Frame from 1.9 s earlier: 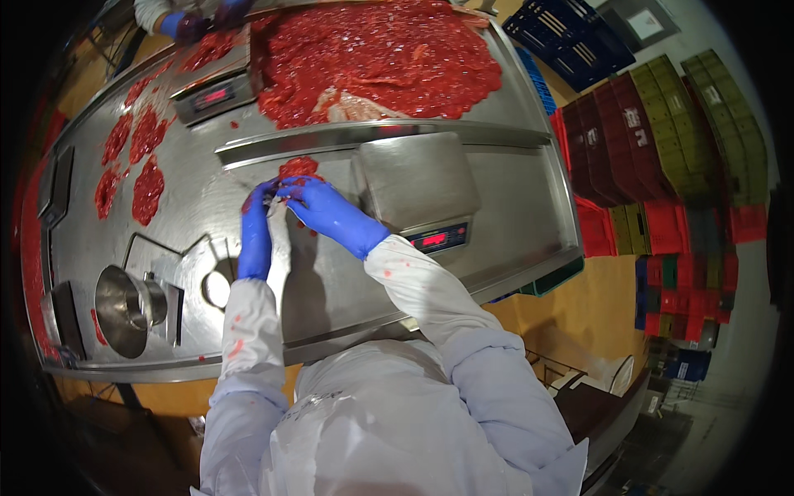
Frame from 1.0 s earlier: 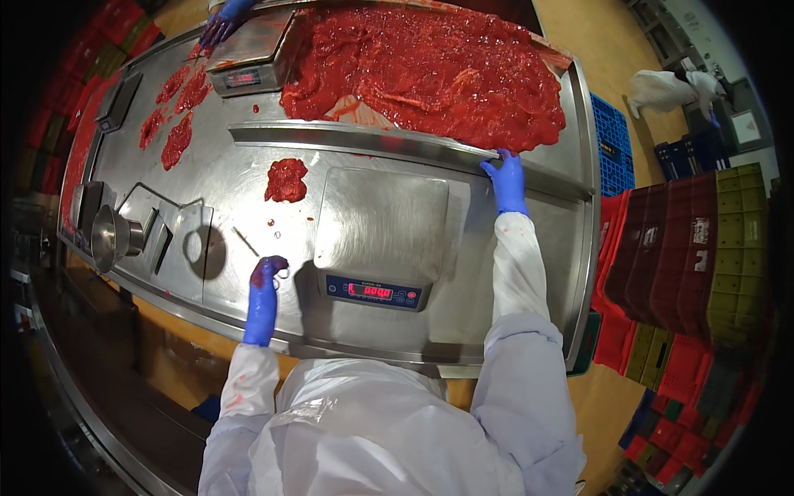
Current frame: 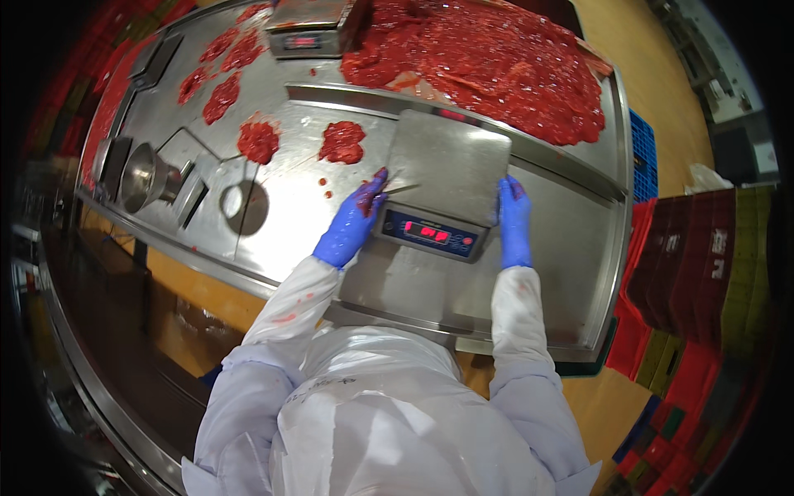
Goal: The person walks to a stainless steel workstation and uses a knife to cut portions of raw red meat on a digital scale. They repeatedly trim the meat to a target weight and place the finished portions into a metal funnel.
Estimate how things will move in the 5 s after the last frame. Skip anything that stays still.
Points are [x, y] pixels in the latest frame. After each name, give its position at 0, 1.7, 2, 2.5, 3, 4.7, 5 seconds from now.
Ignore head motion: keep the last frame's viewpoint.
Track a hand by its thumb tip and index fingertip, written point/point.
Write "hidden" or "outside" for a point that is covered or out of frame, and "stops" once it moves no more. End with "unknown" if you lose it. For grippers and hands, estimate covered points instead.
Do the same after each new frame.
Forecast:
steel scissors: [388, 193] [195, 202] [205, 206] [229, 215] [226, 220] [176, 264] [159, 258]
steel digital scale with blue panel: [444, 182] [429, 190] stops
steel funnel on a stand: [149, 179] [152, 183] [181, 179] [200, 171] [193, 172] [195, 185] [195, 185]
left hand: [383, 198]/[386, 173] [178, 226]/[181, 208] [213, 221]/[215, 202] [233, 206]/[241, 199] [231, 218]/[236, 205] [175, 265]/[184, 254] [154, 256]/[162, 247]
right hand: [501, 180]/[502, 174] [236, 212]/[240, 205] [276, 250]/[268, 224] [321, 218]/[302, 199] [308, 214]/[292, 194] [364, 110]/[357, 120] [291, 215]/[291, 209]

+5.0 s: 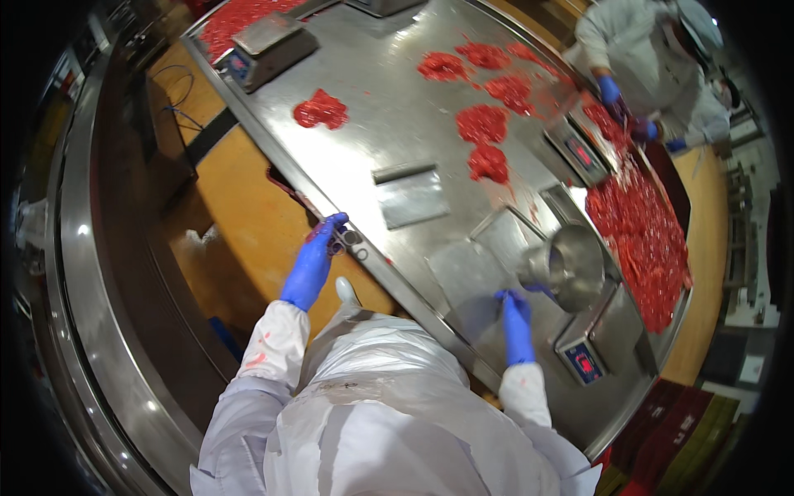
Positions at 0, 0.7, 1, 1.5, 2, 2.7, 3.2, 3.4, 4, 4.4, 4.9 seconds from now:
steel scissors: [333, 229] [274, 125] [293, 99] [323, 114] [299, 135] [301, 141] [308, 96] [317, 65] [281, 26] [274, 51] [272, 24]
handful of raw red meat: hidden hidden hidden hidden hidden hidden hidden hidden hidden [234, 58] [229, 5]
left hand: [330, 224]/[344, 218] [270, 121]/[287, 120] [229, 89]/[240, 89] [217, 46]/[226, 46] [243, 21]/[254, 20] [262, 54]/[278, 38] [243, 41]/[247, 38] [241, 40]/[246, 38] [252, 7]/[257, 5] [241, 54]/[243, 52] outside
right hand: [501, 291]/[501, 285] [282, 144]/[288, 139] [288, 96]/[291, 97] [318, 110]/[313, 120] [294, 130]/[292, 143] [297, 136]/[294, 149] [304, 93]/[307, 98] [314, 62]/[318, 66] [277, 24]/[287, 29] [270, 48]/[276, 54] [265, 23]/[269, 31]

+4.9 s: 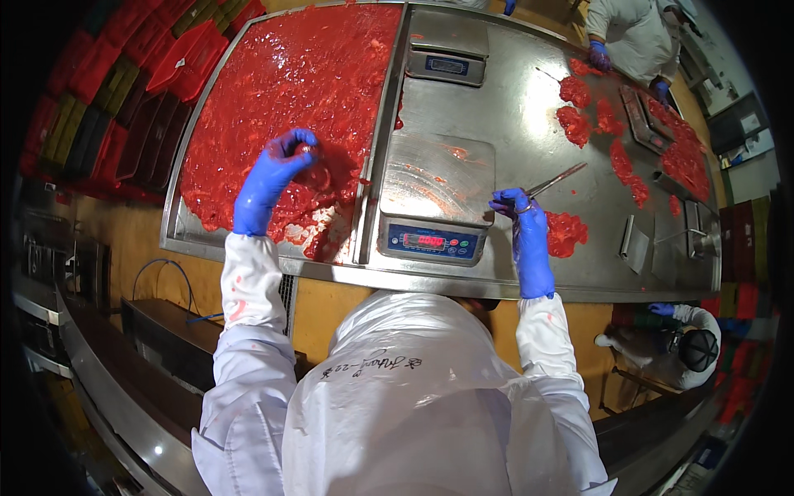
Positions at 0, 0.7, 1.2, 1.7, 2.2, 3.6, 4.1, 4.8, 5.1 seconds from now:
steel scissors: [536, 191] [511, 178] [453, 211] [452, 199] [434, 214] [432, 202] [433, 178] [439, 198] [438, 180]
handful of raw red meat: [310, 171] [379, 110] [397, 164] [395, 166] [392, 163] [394, 168] [394, 176] [382, 175] [385, 175]
left hand: [311, 154]/[314, 145] [363, 77]/[374, 63] [393, 144]/[397, 138] [385, 147]/[390, 140] [388, 143]/[392, 136] [390, 151]/[394, 145] [393, 157]/[397, 152] [373, 158]/[377, 151] [376, 158]/[379, 152]
right hand: [519, 193]/[501, 194] [509, 188]/[478, 203] [459, 215]/[441, 248] [449, 201]/[439, 225] [443, 218]/[431, 251] [435, 206]/[422, 239] [434, 181]/[425, 203] [438, 201]/[425, 230] [439, 186]/[434, 207]

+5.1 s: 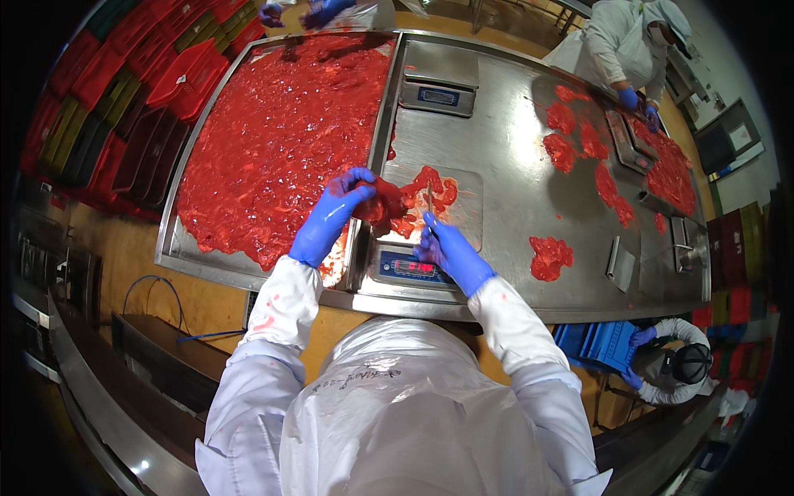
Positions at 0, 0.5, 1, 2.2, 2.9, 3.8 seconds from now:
steel scissors: [429, 210] [429, 206] [422, 203] [421, 230] [415, 246] [416, 206]
right hand: [430, 215]/[425, 235] [437, 205]/[423, 237] [421, 209]/[419, 229] [424, 233]/[416, 255] [427, 249]/[418, 282] [420, 206]/[414, 229]

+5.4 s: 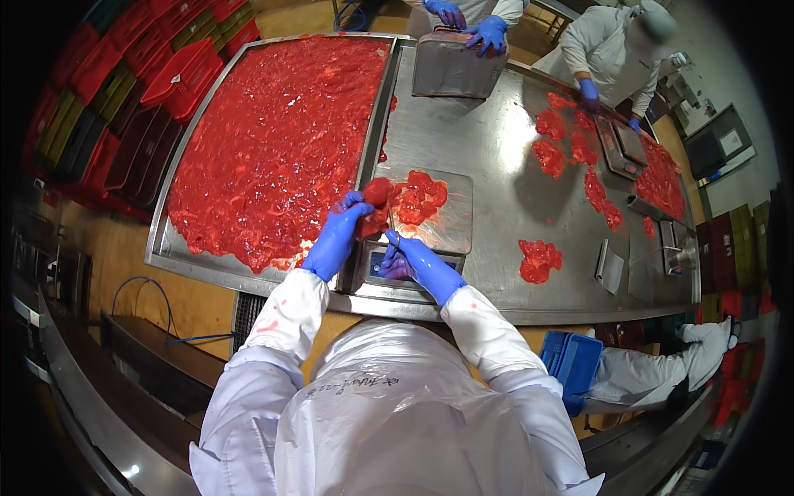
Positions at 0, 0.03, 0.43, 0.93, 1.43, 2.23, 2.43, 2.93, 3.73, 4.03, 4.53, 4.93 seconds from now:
steel scissors: [392, 229] [395, 225] [396, 215] [411, 210] [443, 238] [407, 231] [414, 216] [414, 243] [401, 231] [397, 219] [401, 216] [392, 212]
handful of raw red meat: [373, 208] [376, 205] [380, 206] [383, 205] [398, 191] [386, 204] [383, 213] stops
left hand: [367, 207]/[366, 204] [368, 206]/[367, 203] [375, 218]/[376, 210] [369, 211]/[374, 205] [379, 175]/[382, 161] [374, 209]/[375, 204] [368, 209]/[369, 201] [366, 206]/[367, 201] [366, 204]/[368, 200] [370, 203]/[372, 199] [368, 201]/[370, 196] [373, 205]/[374, 201]
right hand: [394, 235]/[389, 260] [398, 231]/[392, 254] [398, 220]/[392, 242] [410, 211]/[403, 231] [450, 241]/[430, 269] [403, 234]/[396, 259] [410, 217]/[402, 239] [413, 244]/[401, 268] [399, 235]/[391, 256] [396, 224]/[388, 246] stops

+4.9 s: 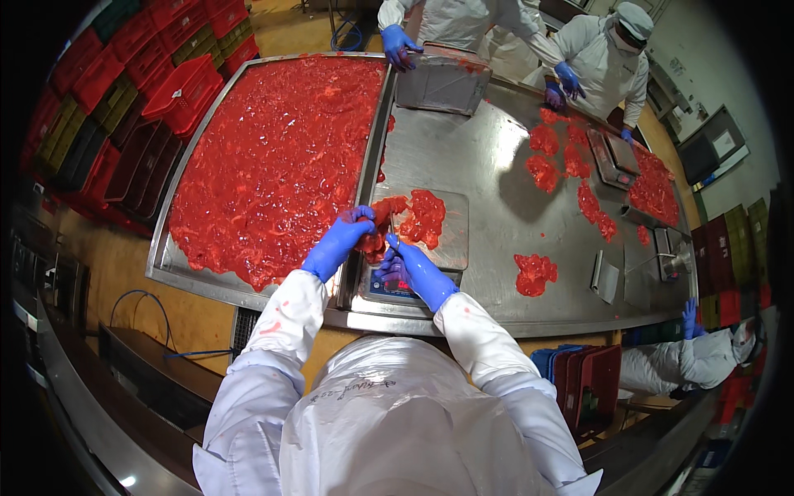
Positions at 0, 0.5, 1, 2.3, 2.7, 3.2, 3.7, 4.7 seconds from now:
steel scissors: [390, 232] [396, 236] [403, 243] [401, 234] [384, 244] [389, 236] [391, 238] [403, 253]
left hand: [371, 226]/[372, 221] [372, 228]/[375, 222] [369, 228]/[373, 222] [369, 232]/[373, 225] [365, 236]/[370, 229] [361, 226]/[364, 220] [363, 225]/[368, 218] [380, 215]/[380, 207]
right hand: [392, 239]/[385, 264] [395, 242]/[388, 262] [402, 249]/[394, 269] [397, 240]/[389, 262] [388, 248]/[380, 274] [391, 241]/[383, 267] [395, 246]/[386, 270] [408, 260]/[403, 289]

